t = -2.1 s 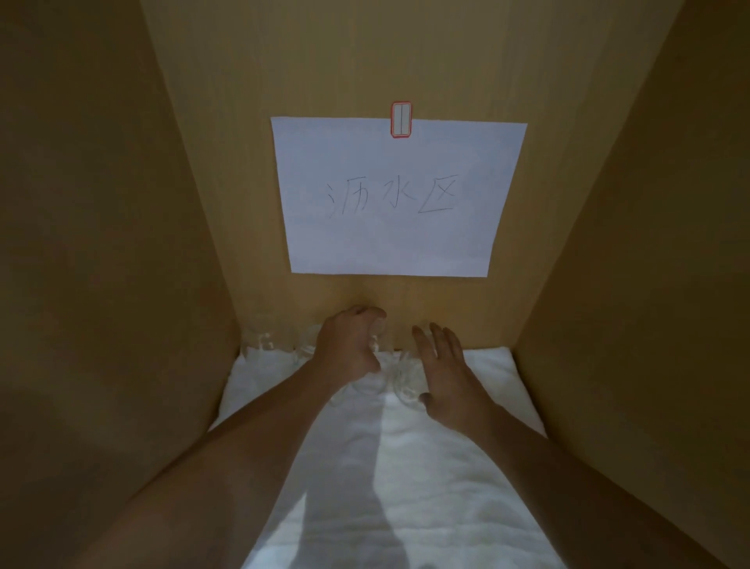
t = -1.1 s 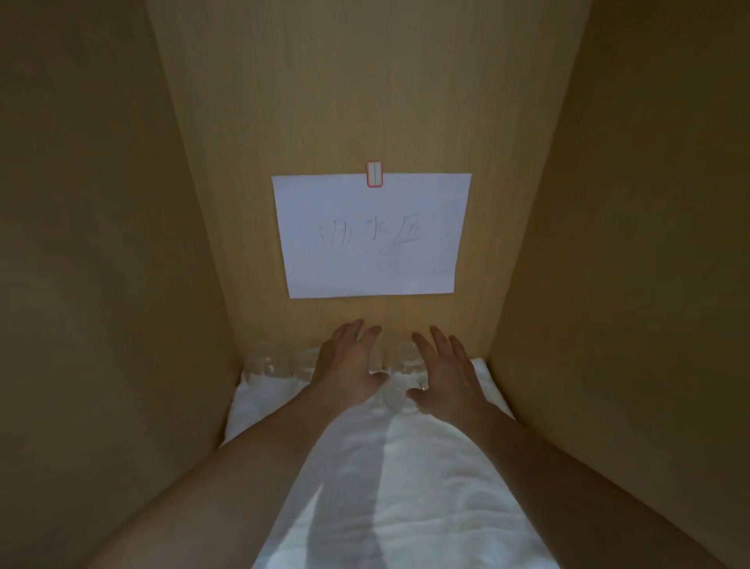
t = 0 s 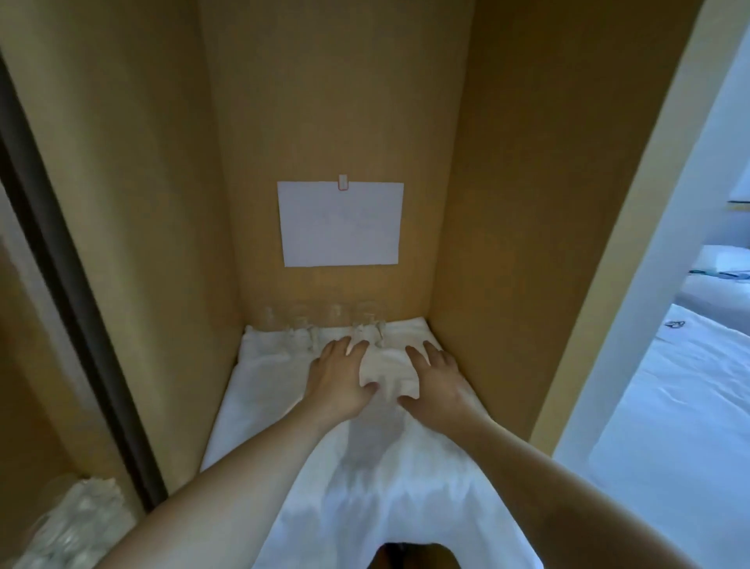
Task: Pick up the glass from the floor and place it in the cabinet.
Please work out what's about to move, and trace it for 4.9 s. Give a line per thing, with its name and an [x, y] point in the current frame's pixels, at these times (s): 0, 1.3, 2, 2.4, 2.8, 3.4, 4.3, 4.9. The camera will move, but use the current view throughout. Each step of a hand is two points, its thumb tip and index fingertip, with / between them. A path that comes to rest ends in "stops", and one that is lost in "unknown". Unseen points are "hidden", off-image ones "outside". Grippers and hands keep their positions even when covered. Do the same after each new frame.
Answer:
left hand: [379, 381]/[363, 339] outside outside outside outside outside outside outside
right hand: [398, 395]/[411, 343] outside outside outside outside outside outside outside

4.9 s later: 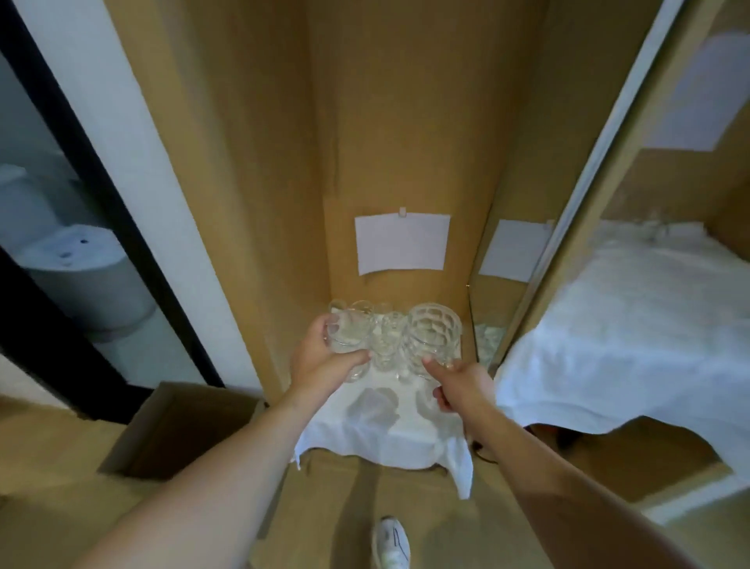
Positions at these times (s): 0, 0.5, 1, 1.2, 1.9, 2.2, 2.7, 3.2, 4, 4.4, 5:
tall clear glass tumbler: [348, 341] [482, 319] [728, 319] outside [721, 268] [685, 260] [673, 252] [675, 237] stops
wide faceted glass mug: [431, 337] [558, 323] outside outside outside outside [734, 269] [706, 268] [723, 234] [713, 248] [695, 236]
left hand: [375, 352]/[343, 319] [535, 317]/[478, 264] outside/[705, 251] outside outside/[703, 238] [727, 262]/[670, 241] [698, 259]/[662, 235] [701, 240]/[659, 225] [697, 233]/[655, 221] [696, 230]/[651, 221] [694, 229]/[646, 223]
right hand: [424, 352]/[451, 381] [564, 343]/[595, 387] outside outside outside outside [731, 275]/[733, 298] [737, 285]/[723, 288] [729, 249]/[748, 230] [723, 264]/[701, 234] [692, 245]/[713, 209]

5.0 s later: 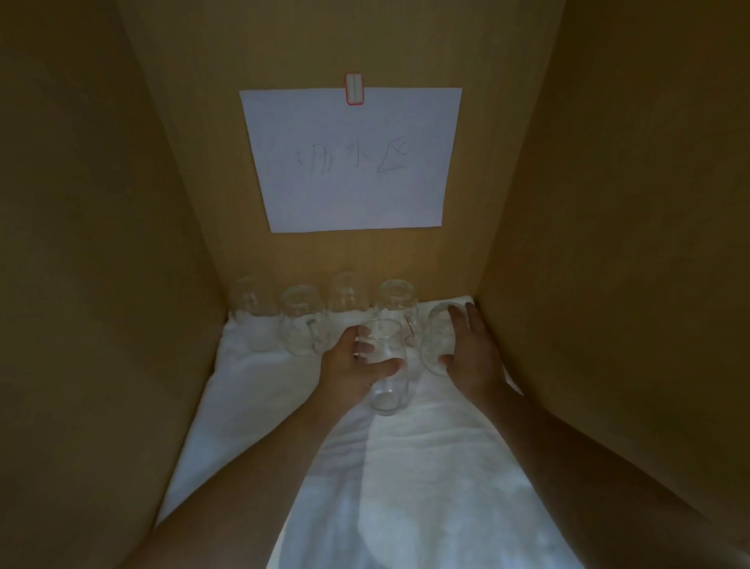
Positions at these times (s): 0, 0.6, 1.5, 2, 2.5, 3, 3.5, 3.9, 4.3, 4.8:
tall clear glass tumbler: [386, 365] [400, 363] [271, 358] [217, 345] [238, 338] [242, 344] stops
wide faceted glass mug: [443, 338] [440, 314] stops
left hand: [404, 362]/[374, 336] [420, 391]/[394, 353] [293, 397]/[257, 349] [225, 361]/[240, 323] [241, 355]/[259, 320] [248, 360]/[267, 309] [283, 384]/[288, 323] [321, 420]/[315, 351] [329, 481]/[309, 395] outside/[323, 494]
right hand: [439, 353]/[454, 302] [436, 336]/[442, 286] [351, 377]/[354, 352] [338, 379]/[341, 355] [340, 377]/[338, 355] [337, 379]/[335, 354] [340, 382]/[342, 346] [368, 427]/[373, 376] [379, 494]/[389, 420] outside/[441, 523]

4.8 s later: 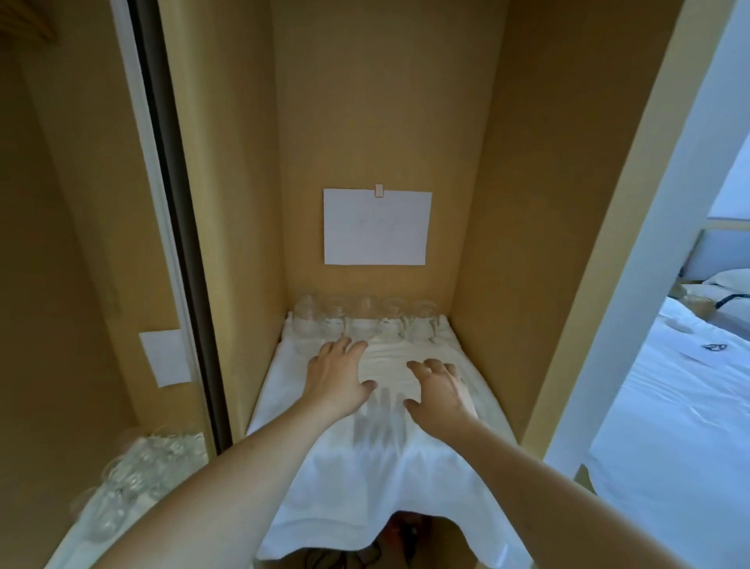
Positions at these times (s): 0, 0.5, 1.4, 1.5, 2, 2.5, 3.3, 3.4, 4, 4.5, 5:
faceted clear glass mug: hidden hidden hidden hidden [186, 482] [186, 482] [186, 482] [186, 482] [186, 482] [177, 487] [145, 491]
left hand: [377, 377]/[363, 338] [339, 440]/[320, 393] [91, 513]/[92, 452] [54, 532]/[60, 470] outside [18, 526]/[19, 499] [91, 512]/[62, 512] [97, 514]/[64, 518] [117, 507]/[85, 503] [115, 513]/[88, 505] [101, 505]/[77, 493]
right hand: [406, 396]/[412, 358] [374, 457]/[377, 409] [141, 530]/[166, 482] [105, 542]/[137, 486] outside/[74, 519] [55, 519]/[85, 484] [117, 519]/[141, 505] [120, 517]/[140, 506] [123, 506]/[157, 493] [136, 509]/[143, 516] [129, 500]/[122, 516]

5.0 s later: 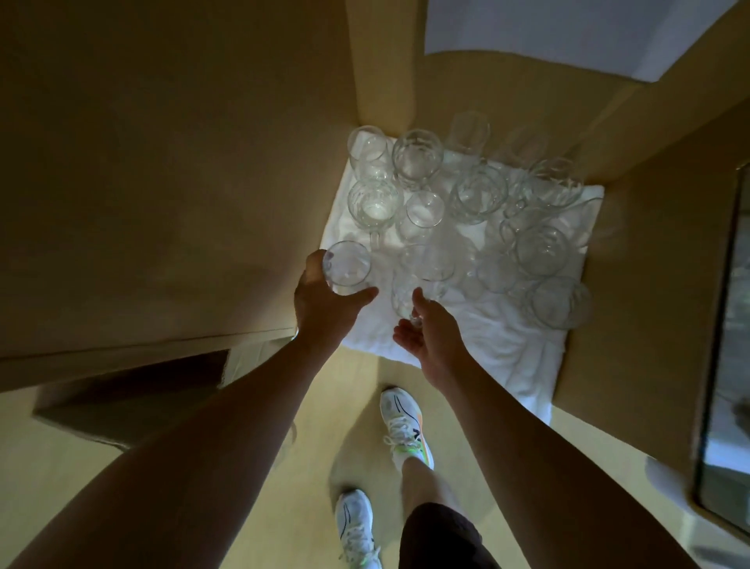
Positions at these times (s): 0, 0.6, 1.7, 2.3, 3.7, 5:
tall clear glass tumbler: [348, 266] [313, 231] hidden hidden hidden hidden
faceted clear glass mug: [425, 272] [467, 220] hidden hidden hidden hidden
left hand: [378, 292]/[334, 255] [381, 274]/[278, 162] unknown
right hand: [413, 292]/[409, 314] [484, 244]/[458, 285] unknown

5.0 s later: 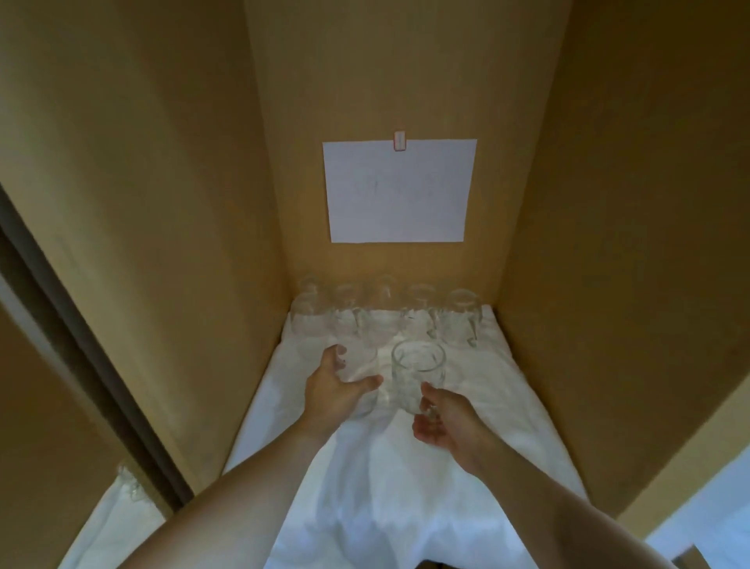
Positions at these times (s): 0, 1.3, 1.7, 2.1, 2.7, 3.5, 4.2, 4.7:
tall clear glass tumbler: [357, 378] [354, 358] [347, 324] [328, 324] [340, 325] stops
faceted clear glass mug: [418, 374] [403, 348] [405, 351] [405, 350] [404, 351] [403, 343] [388, 339] [384, 333]
left hand: [382, 376]/[348, 351] [374, 366]/[344, 346] [362, 345]/[334, 307] [331, 346]/[343, 309] [334, 333]/[357, 297] [337, 331]/[355, 289] stops
right hand: [421, 386]/[422, 408] [396, 375]/[402, 346] [397, 379]/[403, 346] [397, 378]/[405, 346] [397, 381]/[403, 348] [417, 356]/[401, 316] [394, 356]/[382, 302] [391, 350]/[379, 299]

